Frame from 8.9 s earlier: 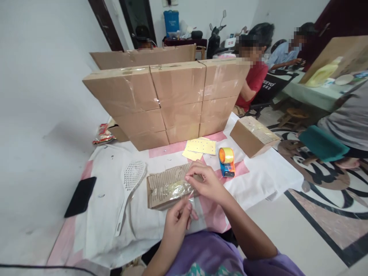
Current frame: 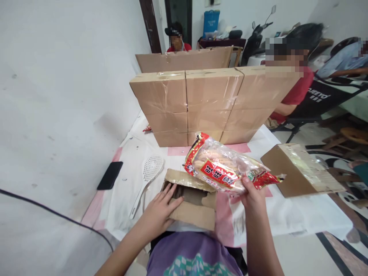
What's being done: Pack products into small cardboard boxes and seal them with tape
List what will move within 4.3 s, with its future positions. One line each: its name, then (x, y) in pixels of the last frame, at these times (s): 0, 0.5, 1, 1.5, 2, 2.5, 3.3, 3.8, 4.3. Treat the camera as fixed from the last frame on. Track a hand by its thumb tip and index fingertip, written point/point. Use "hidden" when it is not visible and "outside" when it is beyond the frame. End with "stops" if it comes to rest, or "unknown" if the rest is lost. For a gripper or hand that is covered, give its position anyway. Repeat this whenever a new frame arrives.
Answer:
small taped cardboard box: (191, 200) (188, 197) (184, 194) (184, 195) (189, 186) (191, 185) (188, 183) (188, 178) (192, 177)
clear and red rice cracker packet: (226, 166) (211, 177) (180, 176) (181, 184) (191, 188) (211, 182) stops
orange and blue tape dispenser: (247, 178) (247, 178) (247, 178) (247, 178) (247, 178) (247, 178) (249, 179) (242, 179) (243, 187)
right hand: (241, 175)/(247, 164) (228, 180)/(229, 168) (197, 181)/(195, 173) (200, 193)/(191, 178) (204, 185)/(207, 168) (211, 192)/(203, 188) (243, 185)/(249, 178) (242, 174)/(241, 177) (247, 185)/(241, 180)

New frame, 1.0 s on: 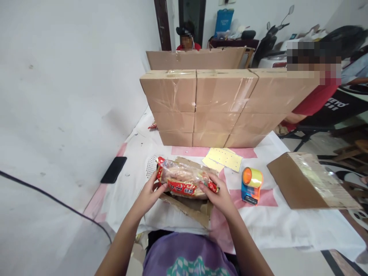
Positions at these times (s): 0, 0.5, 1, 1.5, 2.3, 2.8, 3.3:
small taped cardboard box: (187, 196) (187, 196) (192, 187) (194, 188) (190, 184) (191, 179) (195, 179)
clear and red rice cracker packet: (185, 178) (185, 187) (196, 192) (218, 188) stops
orange and blue tape dispenser: (251, 186) (251, 186) (251, 186) (251, 186) (254, 186) (247, 185) (248, 193)
left hand: (167, 182)/(165, 167) (170, 183)/(169, 164) (175, 206)/(184, 184) (184, 190)/(187, 177) (192, 197)/(200, 181) (193, 190)/(202, 179) (198, 192)/(208, 190)
right hand: (201, 183)/(199, 175) (203, 197)/(195, 180) (207, 188)/(211, 171) (215, 196)/(206, 192) (248, 192)/(255, 185) (247, 180)/(246, 183) (252, 193)/(246, 187)

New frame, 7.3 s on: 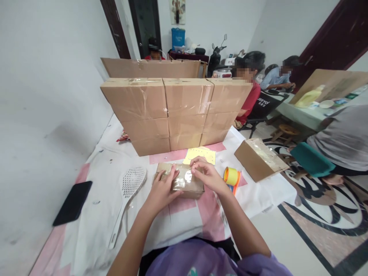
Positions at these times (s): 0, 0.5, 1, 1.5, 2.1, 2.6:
small taped cardboard box: (181, 180) (176, 179) (177, 177) (182, 177) (310, 206) (267, 156)
left hand: (181, 189)/(175, 164) (180, 187)/(182, 178) (179, 187)/(183, 178) (179, 185)/(186, 177) (237, 204)/(244, 197) (199, 199)/(201, 201)
right hand: (190, 170)/(192, 175) (183, 169)/(184, 172) (193, 170)/(196, 160) (196, 199)/(205, 165) (307, 232)/(367, 239) (263, 168)/(286, 161)

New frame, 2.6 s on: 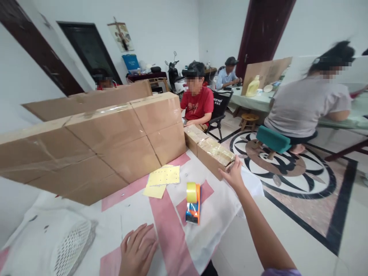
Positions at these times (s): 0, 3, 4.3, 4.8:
small taped cardboard box: hidden outside (117, 263) (113, 266)
right hand: (219, 169)/(237, 155) outside outside outside

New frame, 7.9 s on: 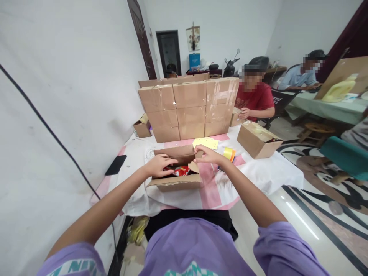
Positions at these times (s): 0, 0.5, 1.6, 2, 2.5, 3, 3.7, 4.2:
orange and blue tape dispenser: (229, 155) (229, 155) (229, 155) (225, 159) (216, 166) (215, 171) (219, 171) (236, 162)
small taped cardboard box: (177, 168) (174, 168) (177, 164) (182, 161) (182, 156) stops
left hand: (174, 173)/(179, 164) (159, 162)/(164, 160) (172, 175)/(175, 160) (180, 168)/(183, 157) (193, 163)/(196, 166) (214, 176)/(214, 182) (212, 187)/(212, 192) (184, 176)/(184, 177)
right hand: (195, 160)/(195, 154) (193, 159)/(196, 156) (191, 152)/(186, 153) (227, 151)/(233, 149) (218, 158)/(215, 160) (222, 165)/(218, 173) (230, 161)/(224, 165) (242, 152)/(237, 155)

